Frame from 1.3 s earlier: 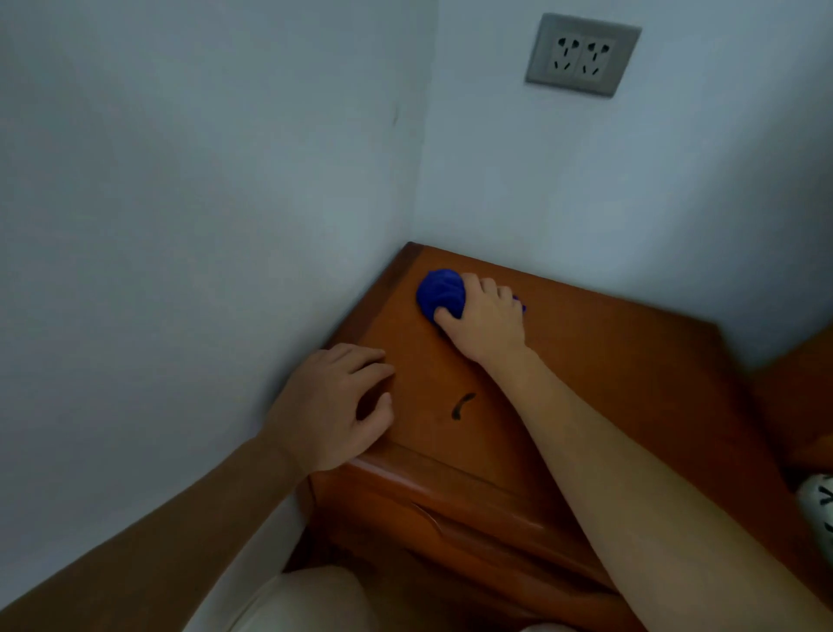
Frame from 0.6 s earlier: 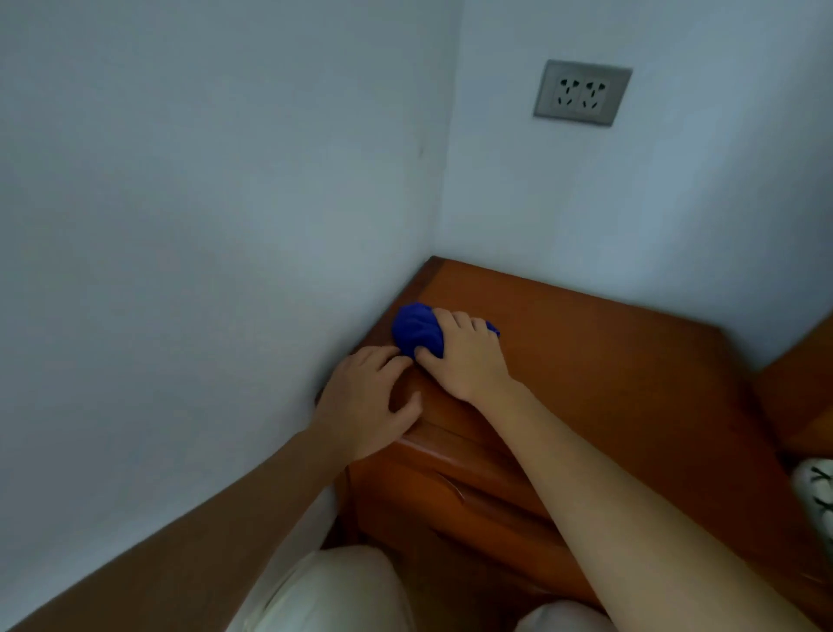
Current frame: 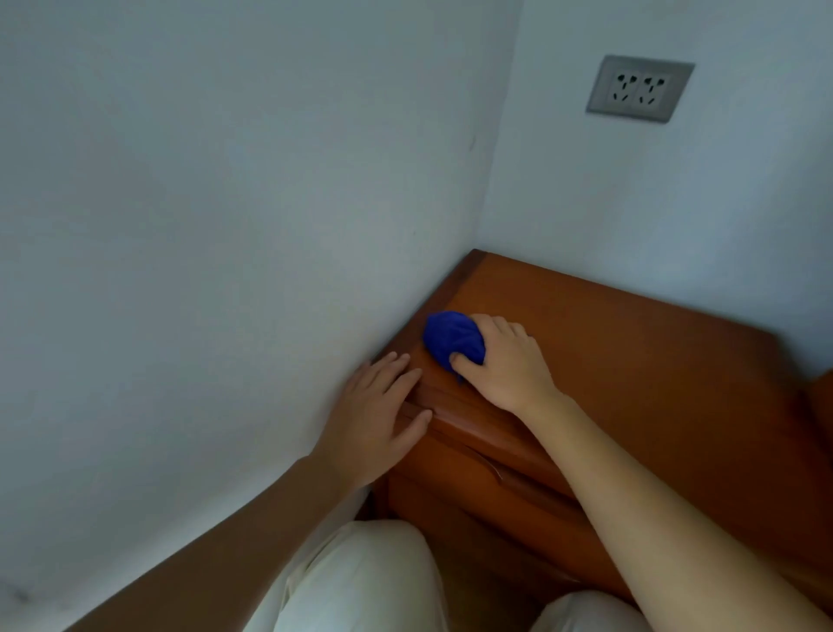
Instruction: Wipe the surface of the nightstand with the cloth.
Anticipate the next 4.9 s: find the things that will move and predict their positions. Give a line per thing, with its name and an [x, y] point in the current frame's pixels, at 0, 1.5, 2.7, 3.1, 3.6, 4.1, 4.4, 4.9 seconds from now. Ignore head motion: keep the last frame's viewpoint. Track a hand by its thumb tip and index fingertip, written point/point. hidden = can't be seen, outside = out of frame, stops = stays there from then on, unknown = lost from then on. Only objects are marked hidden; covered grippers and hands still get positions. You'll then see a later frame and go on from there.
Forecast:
blue cloth: [456, 339] [479, 338] [452, 300] [455, 337] [427, 324] [414, 339] [430, 375] [558, 403]
left hand: [426, 411]/[415, 371] [447, 359]/[439, 354] [443, 367]/[440, 355] [426, 386]/[422, 373] [404, 404]/[405, 380] [388, 417]/[393, 387] [392, 403]/[388, 363] [472, 400]/[468, 372]
right hand: [450, 352]/[466, 318] [475, 350]/[493, 316] [451, 313]/[464, 285] [452, 348]/[465, 311] [422, 336]/[437, 304] [410, 353]/[420, 320] [428, 395]/[433, 349] [550, 419]/[567, 372]

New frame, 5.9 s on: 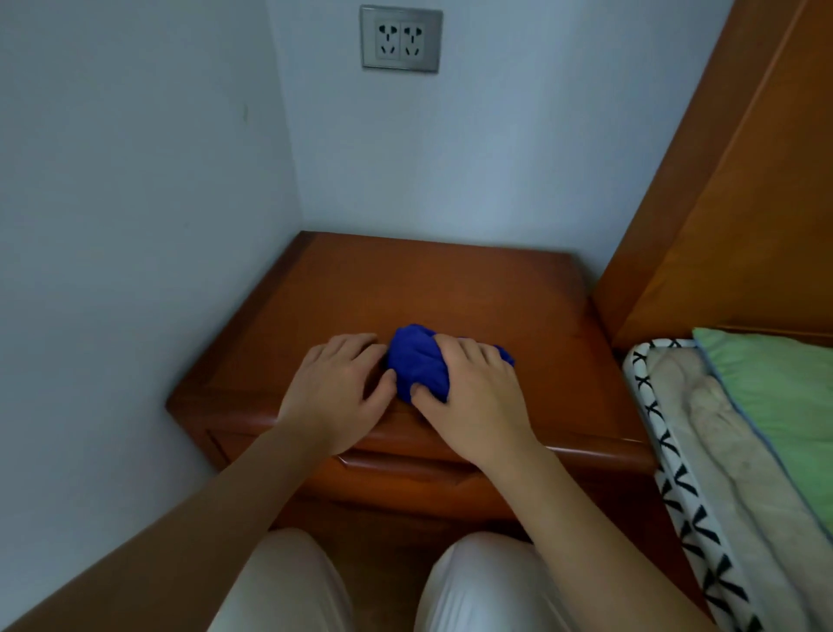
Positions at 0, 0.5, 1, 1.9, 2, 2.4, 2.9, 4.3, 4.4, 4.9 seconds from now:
blue cloth: [422, 362] [513, 389] [507, 397] [521, 276] [517, 265] [514, 252] [483, 343] [489, 336] [499, 346] [360, 338]
left hand: [391, 371]/[385, 349] [397, 374]/[386, 351] [396, 379]/[386, 348] [387, 362]/[381, 335] [388, 362]/[382, 336] [385, 362]/[382, 337] [384, 362]/[380, 338] [385, 360]/[378, 335] [386, 358]/[378, 336] [269, 366]/[267, 360]
right hand: [412, 379]/[434, 333] [504, 408]/[531, 366] [502, 419]/[527, 372] [514, 286]/[536, 269] [509, 274]/[533, 261] [505, 264]/[525, 249] [488, 364]/[482, 321] [487, 353]/[498, 313] [497, 364]/[510, 322] [352, 356]/[374, 312]

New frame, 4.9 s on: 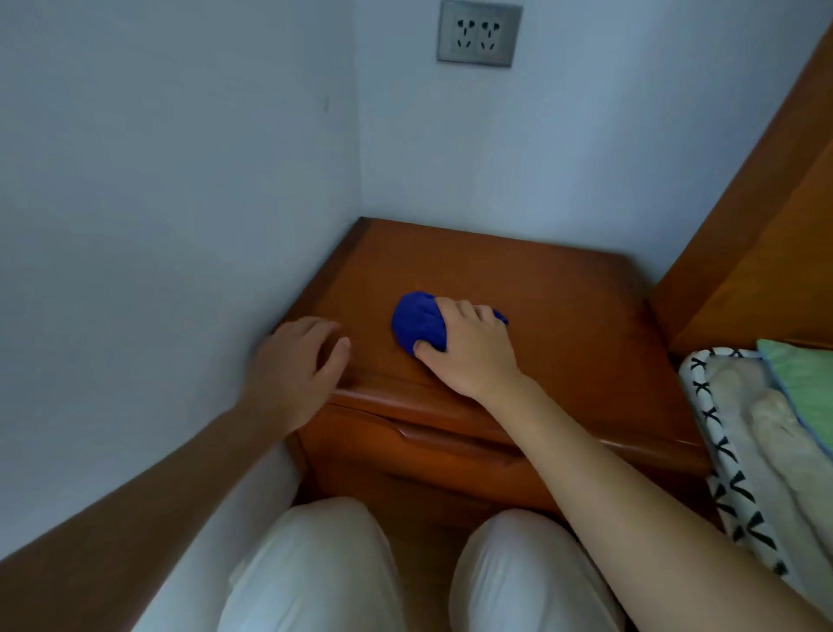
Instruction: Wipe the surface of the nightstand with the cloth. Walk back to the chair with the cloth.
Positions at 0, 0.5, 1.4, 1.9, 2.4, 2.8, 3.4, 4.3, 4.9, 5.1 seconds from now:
blue cloth: [422, 322] [461, 344] [586, 362] [692, 335] hidden hidden hidden hidden hidden hidden
left hand: [342, 339]/[336, 335] [392, 350]/[377, 343] [490, 360]/[474, 342] [531, 286]/[507, 294] unknown
right hand: [414, 338]/[435, 298] [458, 360]/[475, 317] [582, 379]/[604, 346] [687, 323]/[685, 319] unknown

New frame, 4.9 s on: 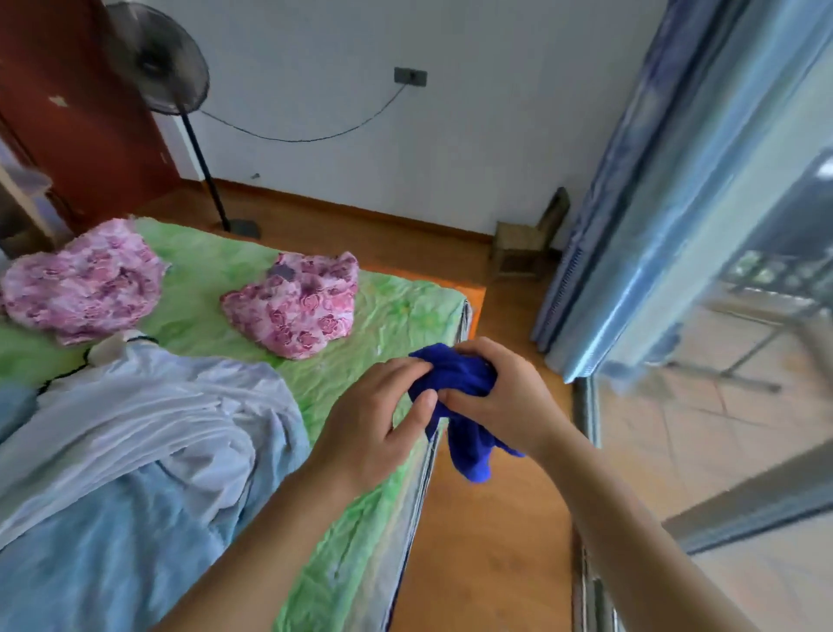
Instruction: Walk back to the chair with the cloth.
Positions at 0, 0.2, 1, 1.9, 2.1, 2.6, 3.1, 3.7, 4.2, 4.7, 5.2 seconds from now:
blue cloth: [459, 396] [525, 367] [633, 247] [579, 151] [579, 131] [561, 110] [552, 87] [554, 85] [561, 92] [545, 110] [527, 132]
left hand: [430, 388]/[432, 366] [499, 355]/[502, 339] [617, 227]/[615, 228] [568, 141]/[568, 144] [570, 121]/[568, 125] [554, 103]/[552, 106] [546, 77]/[547, 84] [550, 75]/[550, 83] [558, 81]/[561, 91] [546, 99]/[549, 108] [529, 123]/[530, 130]
right hand: [440, 394]/[447, 356] [507, 369]/[517, 331] [618, 247]/[626, 229] [571, 149]/[574, 142] [570, 131]/[573, 124] [553, 109]/[554, 104] [545, 88]/[549, 85] [549, 86]/[552, 85] [557, 93]/[566, 94] [544, 112]/[552, 116] [525, 132]/[533, 138]

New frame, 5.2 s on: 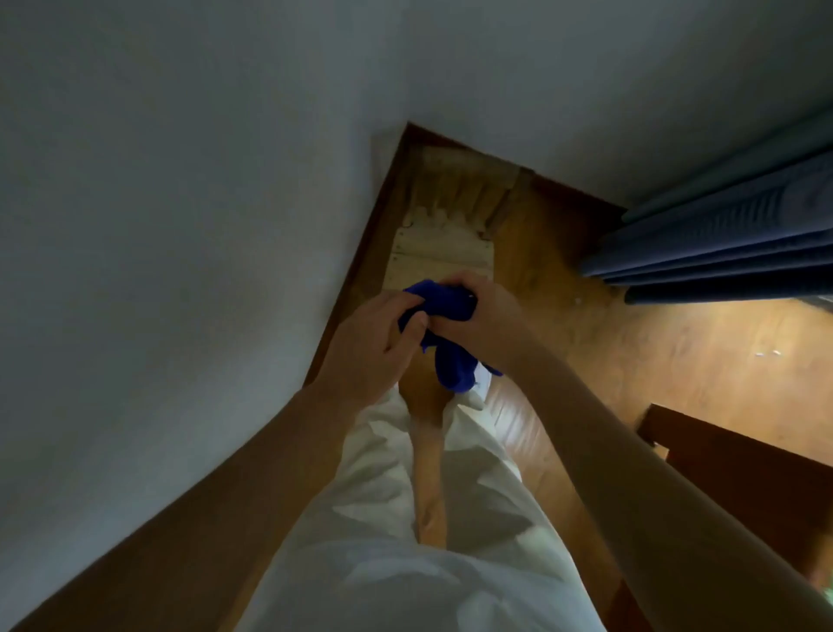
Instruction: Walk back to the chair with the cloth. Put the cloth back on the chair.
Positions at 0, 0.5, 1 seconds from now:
blue cloth: [445, 319] [418, 307] [411, 300]
left hand: [417, 312]/[425, 303] [402, 298]/[409, 300] [401, 306]/[403, 301]
right hand: [424, 320]/[434, 287] [407, 309]/[415, 291] [416, 316]/[423, 292]

